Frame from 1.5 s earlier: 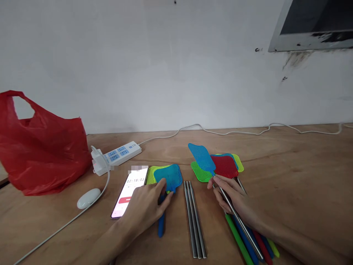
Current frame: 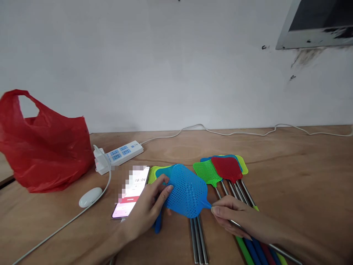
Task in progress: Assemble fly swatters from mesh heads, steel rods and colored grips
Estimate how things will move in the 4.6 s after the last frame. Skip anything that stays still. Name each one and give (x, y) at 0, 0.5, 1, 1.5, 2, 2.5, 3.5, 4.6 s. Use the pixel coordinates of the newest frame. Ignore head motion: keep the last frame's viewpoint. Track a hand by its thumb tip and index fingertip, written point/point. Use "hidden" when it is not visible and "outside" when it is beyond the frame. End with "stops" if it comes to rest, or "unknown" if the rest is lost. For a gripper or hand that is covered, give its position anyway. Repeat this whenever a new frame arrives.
blue mesh swatter head: (185, 191) (178, 186) (187, 209) (179, 178) (170, 178) stops
steel rod: (255, 236) (256, 220) (246, 224) (250, 219) (250, 215) (238, 211) (200, 200) (199, 205)
left hand: (173, 188)/(170, 195) (168, 174)/(166, 183) (180, 188)/(179, 196) (172, 182)/(174, 183) (159, 175)/(162, 173) (173, 190)/(176, 194) (181, 206)/(176, 218) (180, 208)/(169, 228)
right hand: (209, 206)/(230, 228) (218, 184)/(229, 203) (212, 196)/(201, 205) (219, 182)/(207, 183) (222, 176)/(214, 188) (227, 171)/(225, 191) (212, 190)/(217, 196) (223, 198)/(224, 209)

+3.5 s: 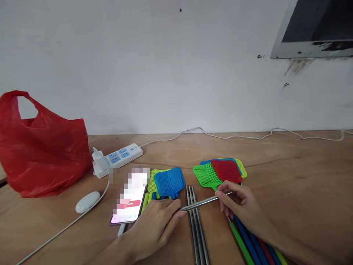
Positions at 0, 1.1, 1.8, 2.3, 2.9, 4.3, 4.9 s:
steel rod: (201, 203) (200, 208) (200, 200) (198, 199) (201, 197) (201, 201) (224, 208)
left hand: (182, 209)/(177, 222) (182, 211)/(170, 232) (175, 213)/(161, 231) (182, 212)/(170, 225) (181, 213)/(174, 225) (187, 215)/(183, 228) (189, 213)/(182, 228)
right hand: (213, 193)/(218, 199) (224, 201)/(225, 212) (230, 191)/(229, 197) (225, 190)/(222, 193) (229, 180)/(224, 185) (217, 185)/(210, 196) (214, 169)/(213, 178)

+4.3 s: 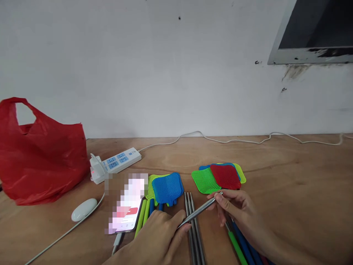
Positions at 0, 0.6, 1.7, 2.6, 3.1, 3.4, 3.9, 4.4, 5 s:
steel rod: (199, 211) (223, 219) (200, 231) stops
green mesh swatter head: (206, 181) (206, 181) (206, 181) (206, 181) (203, 181) (211, 161) (234, 159) (228, 165) (231, 180)
steel rod: (220, 213) (220, 213) (220, 213) (220, 213) (219, 214) (224, 206) (221, 193) (202, 189) (204, 204)
green grip: (237, 248) (237, 248) (237, 248) (237, 248) (239, 257) (240, 250) (209, 230) (187, 208) (183, 215)
left hand: (185, 225)/(181, 238) (187, 223)/(179, 238) (185, 223)/(182, 235) (184, 225)/(178, 238) (182, 223)/(177, 236) (184, 224)/(178, 237) (186, 218)/(179, 236) (183, 216)/(186, 224) (183, 217)/(178, 224)
right hand: (215, 195)/(209, 204) (212, 177)/(212, 185) (217, 196)/(225, 204) (216, 210)/(227, 217) (218, 210)/(228, 219) (219, 196)/(226, 207) (222, 187)/(218, 192) (237, 178)/(229, 180) (218, 201)/(210, 193)

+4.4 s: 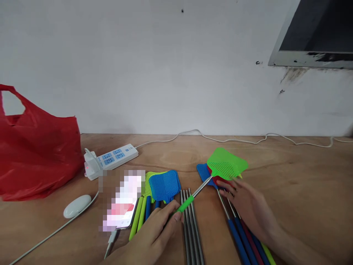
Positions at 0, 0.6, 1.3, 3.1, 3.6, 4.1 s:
green mesh swatter head: (227, 163) (229, 178) (248, 202) hidden (244, 185) (234, 192)
steel rod: (201, 187) (202, 202) (202, 227) hidden (199, 201) (198, 204)
green grip: (185, 205) (180, 213) hidden hidden (171, 211) (180, 211)
left hand: (180, 213)/(183, 221) (180, 214)/(175, 222) (190, 229)/(182, 240) unknown
right hand: (234, 177)/(227, 178) (214, 198)/(207, 191) (206, 222)/(215, 226) (234, 215)/(231, 210) (242, 175)/(236, 180) (232, 179)/(227, 183)

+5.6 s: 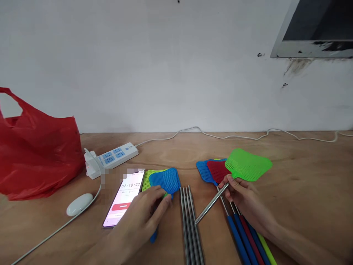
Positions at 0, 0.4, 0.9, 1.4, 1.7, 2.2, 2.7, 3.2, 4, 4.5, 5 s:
green mesh swatter head: (248, 165) (239, 165) (212, 161) (193, 189) (184, 208) (176, 197) (181, 221) (183, 188) (167, 181) stops
steel rod: (212, 204) (208, 211) (245, 222) (248, 233) (248, 242) (215, 222) (245, 229) (244, 225) (242, 220) (215, 218) (212, 221)
green grip: (165, 196) (152, 212) (150, 226) stops
left hand: (170, 195)/(168, 210) (157, 187)/(159, 182) (157, 190)/(155, 184) (165, 191)/(172, 174) (161, 197)/(178, 191) (164, 188)/(165, 196) (173, 195)/(177, 193) (173, 196)/(177, 192) (159, 187)/(163, 187) (172, 206)/(175, 212) (174, 213)/(176, 221)
right hand: (227, 176)/(226, 182) (221, 179)/(217, 188) (219, 176)/(216, 189) (218, 207)/(219, 228) (213, 218)/(225, 241) (213, 218)/(229, 239) (215, 211)/(202, 215) (215, 203)/(201, 195) (225, 179)/(229, 204) (212, 195)/(209, 179) (208, 202)/(209, 175)

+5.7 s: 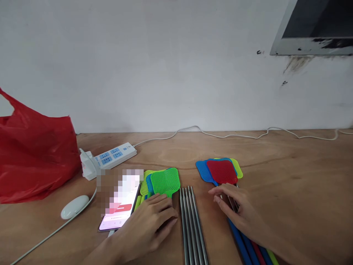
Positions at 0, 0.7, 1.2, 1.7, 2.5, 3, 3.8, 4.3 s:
blue fly swatter with blue grip: (232, 225) (228, 217) (232, 217) (223, 219) (198, 208) (188, 196) (192, 210) (200, 221)
left hand: (174, 218)/(176, 226) (174, 218)/(176, 226) (175, 217)/(176, 226) (174, 218)/(176, 227) (190, 234)/(183, 235) (173, 211)/(176, 209) (176, 219)/(176, 221) (183, 226)/(180, 232)
right hand: (215, 196)/(211, 197) (221, 199)/(230, 208) (217, 192)/(223, 204) (218, 184)/(214, 195) (224, 188)/(212, 187) (222, 208)/(216, 221) (217, 208)/(209, 202) (211, 222)/(216, 232)

